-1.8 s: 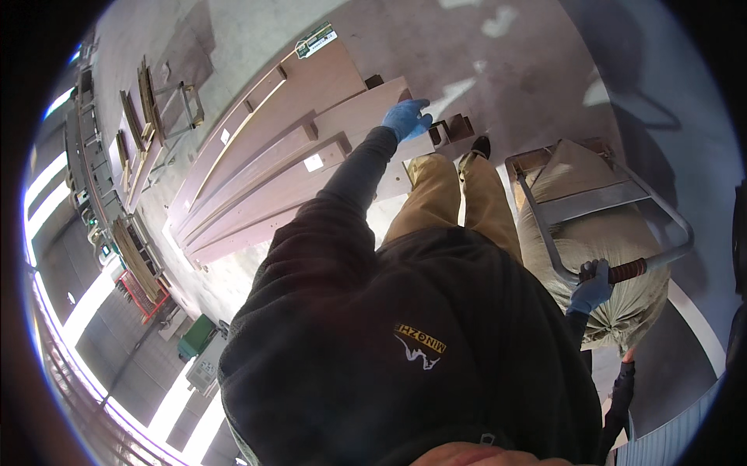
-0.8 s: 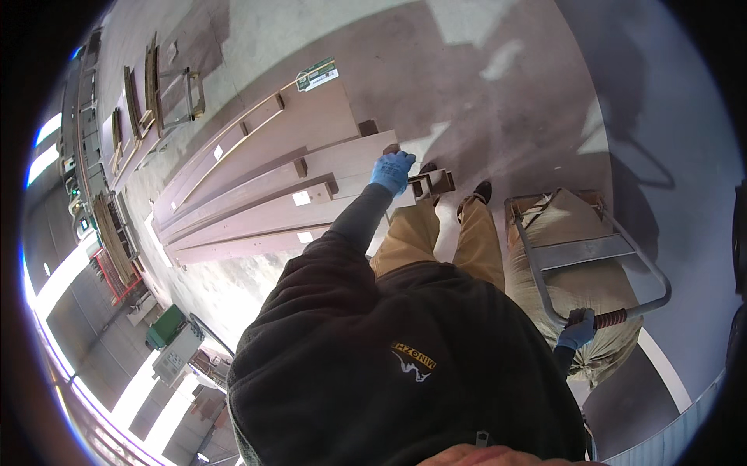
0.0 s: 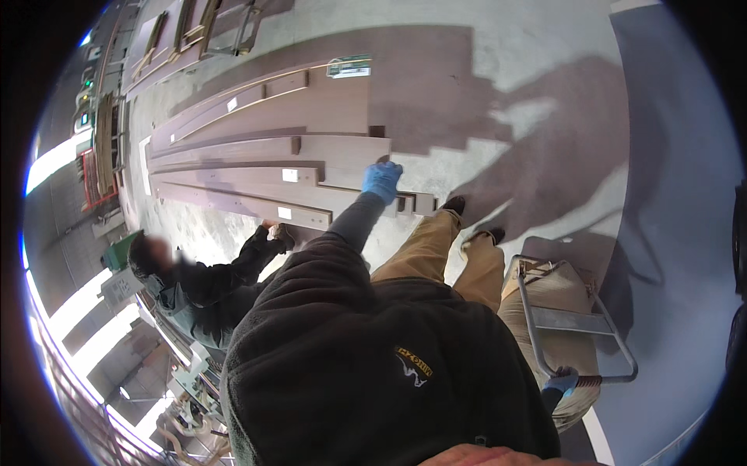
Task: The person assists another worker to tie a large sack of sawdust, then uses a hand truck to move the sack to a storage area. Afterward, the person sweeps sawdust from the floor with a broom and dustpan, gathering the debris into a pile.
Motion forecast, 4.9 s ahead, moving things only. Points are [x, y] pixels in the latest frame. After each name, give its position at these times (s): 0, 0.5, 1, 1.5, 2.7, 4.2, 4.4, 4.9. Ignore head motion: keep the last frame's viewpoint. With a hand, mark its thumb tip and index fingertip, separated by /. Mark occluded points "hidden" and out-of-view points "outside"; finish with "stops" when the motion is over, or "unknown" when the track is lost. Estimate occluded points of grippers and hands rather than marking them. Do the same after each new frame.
platform hand truck with metal handle: [563, 318] [621, 318] [674, 290] [693, 257] [684, 59] hidden hidden hidden
large tied sack of sawdust: [551, 344] [603, 307] [660, 280] [699, 286] [699, 77] hidden hidden hidden
left hand: [392, 183]/[398, 175] [440, 193]/[437, 183] [522, 181]/[506, 169] [625, 128]/[612, 114] unknown
right hand: [573, 369]/[568, 373] [625, 341]/[622, 347] [670, 298]/[668, 304] [696, 285]/[696, 290] [693, 76]/[690, 74] unknown

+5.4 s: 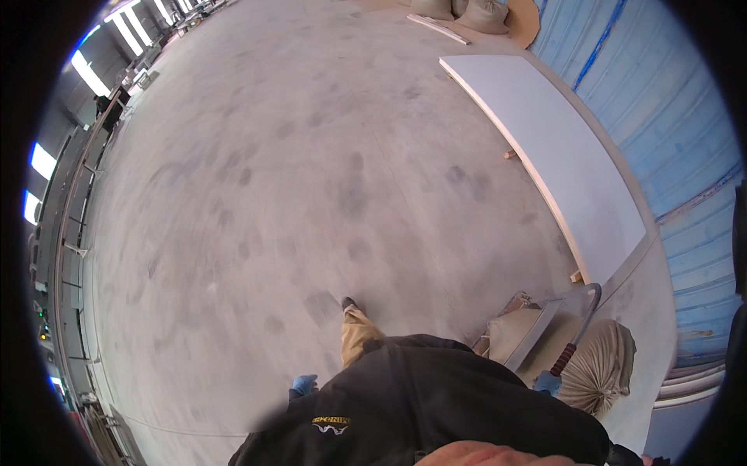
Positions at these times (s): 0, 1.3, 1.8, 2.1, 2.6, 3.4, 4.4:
platform hand truck with metal handle: [533, 334] [345, 83] [321, 50] [315, 34] [315, 15] outside outside
large tied sack of sawdust: [568, 355] [354, 78] [325, 42] [319, 26] [317, 9] outside outside
left hand: [318, 370]/[316, 372] [229, 104]/[229, 108] [237, 67]/[236, 69] [240, 58]/[238, 60] [266, 21]/[266, 22] outside/[293, 1] outside
right hand: [544, 370]/[549, 370] [337, 90]/[339, 94] [318, 46]/[318, 50] [315, 29]/[314, 32] [314, 11]/[314, 13] outside outside

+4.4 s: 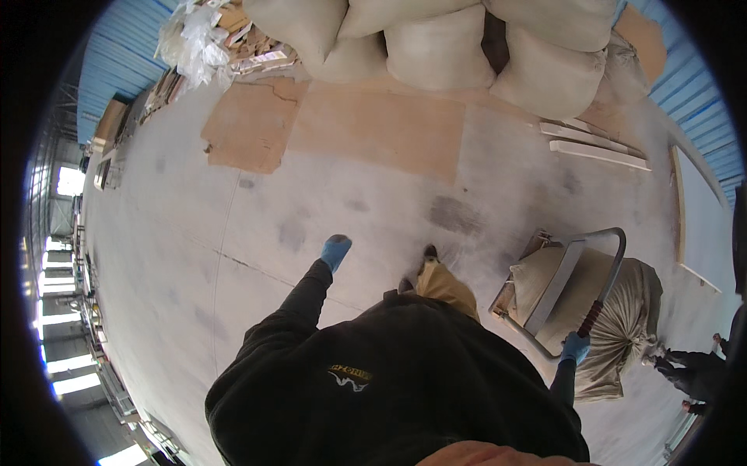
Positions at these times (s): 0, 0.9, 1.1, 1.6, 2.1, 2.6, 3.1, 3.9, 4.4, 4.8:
platform hand truck with metal handle: [552, 289] [590, 310] [594, 317] [585, 335] [547, 342] [523, 392] [524, 401] [527, 376] stops
large tied sack of sawdust: [589, 312] [614, 334] [617, 336] [617, 336] [594, 339] [581, 370] [573, 377] [570, 374] [567, 365] [571, 363]
left hand: [349, 241]/[348, 240] [434, 221]/[430, 219] [449, 236]/[444, 235] [482, 272]/[480, 269] [436, 205]/[430, 202] [479, 249]/[471, 246] [592, 314]/[575, 303] [577, 334]/[566, 320] [522, 162]/[513, 155] [521, 256]/[514, 249]
right hand: [575, 333]/[578, 332] [576, 372]/[580, 372] [574, 384]/[579, 383] [564, 407]/[570, 404] [521, 430]/[528, 428] [500, 464]/[510, 462] outside [529, 407]/[518, 420] [536, 400]/[528, 409] [504, 451]/outside

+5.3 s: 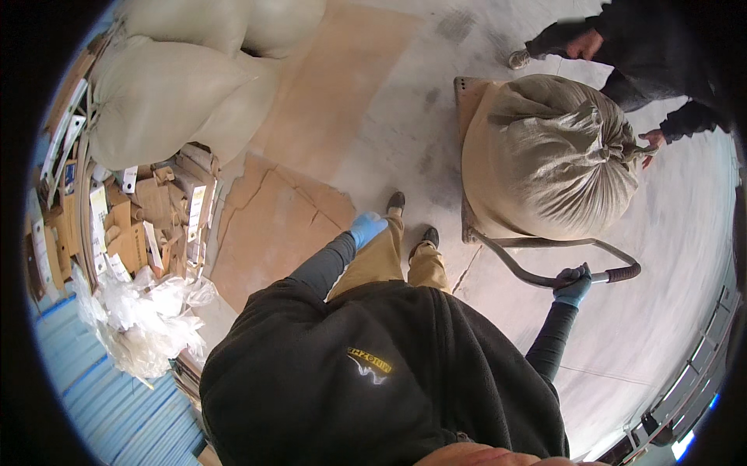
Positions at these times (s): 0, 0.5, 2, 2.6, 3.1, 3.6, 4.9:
platform hand truck with metal handle: [525, 239] [512, 259] [208, 363] [138, 428] [140, 428] [174, 446] outside
large tied sack of sawdust: [551, 157] [548, 158] [410, 232] [217, 374] [320, 259] [373, 215] [476, 161]
left hand: [386, 223]/[381, 225] [465, 263]/[476, 227] [123, 303]/[121, 293] [133, 454]/[130, 441] [144, 462]/[139, 447] outside/[185, 465] outside
right hand: [588, 263]/[584, 277] [542, 262]/[542, 273] outside/[311, 465] outside outside [468, 454]/[565, 420] [596, 220]/[598, 194]

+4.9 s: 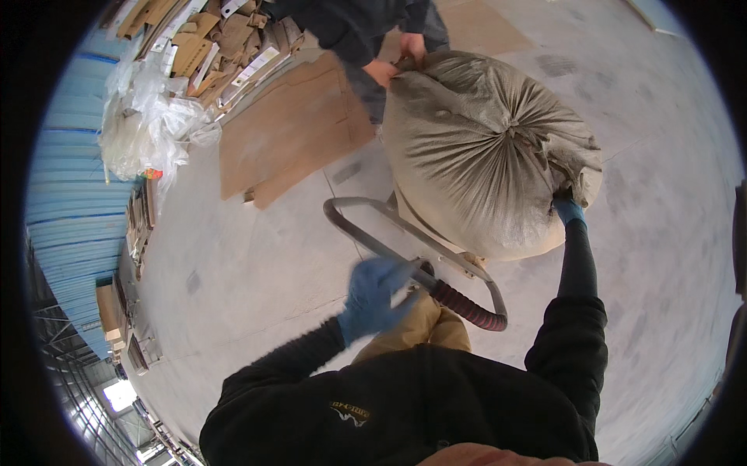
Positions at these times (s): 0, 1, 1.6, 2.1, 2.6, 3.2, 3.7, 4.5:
platform hand truck with metal handle: [420, 239] [503, 244] [518, 228] stops
large tied sack of sawdust: [490, 154] [550, 156] [530, 143] [517, 148] [511, 158] [508, 144] [500, 131] [481, 126]
left hand: [415, 297]/[407, 264] [465, 269]/[468, 259] [563, 209]/[556, 219] [555, 228]/[554, 229] [557, 242]/[554, 240] [575, 219]/[574, 214] [584, 202]/[580, 196] [565, 195]/[563, 188]
right hand: [552, 195]/[559, 185] [597, 176]/[593, 166] [581, 121]/[576, 114] [574, 118]/[575, 125] [581, 138]/[575, 137] [590, 123]/[586, 122] [576, 104]/[574, 104] [561, 105]/[557, 105]

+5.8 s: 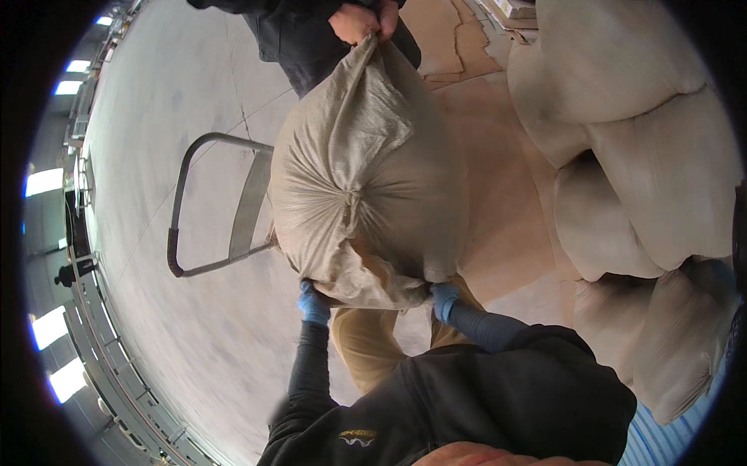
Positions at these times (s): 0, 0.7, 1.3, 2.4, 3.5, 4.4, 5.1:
large tied sack of sawdust: [368, 186] [508, 119] [510, 141] [519, 141] [497, 192] stops
left hand: [305, 277]/[314, 271] [470, 126]/[469, 131] [485, 164]/[476, 156] [510, 186]/[496, 164] [278, 329]/[279, 329] [324, 374]/[320, 368] [326, 438]/[326, 425]
right hand: [429, 294]/[430, 290] [514, 190]/[517, 192] [513, 217]/[512, 216] [527, 200]/[548, 178] [488, 375]/[498, 372] [352, 458]/[349, 460] [259, 447]/[258, 447]

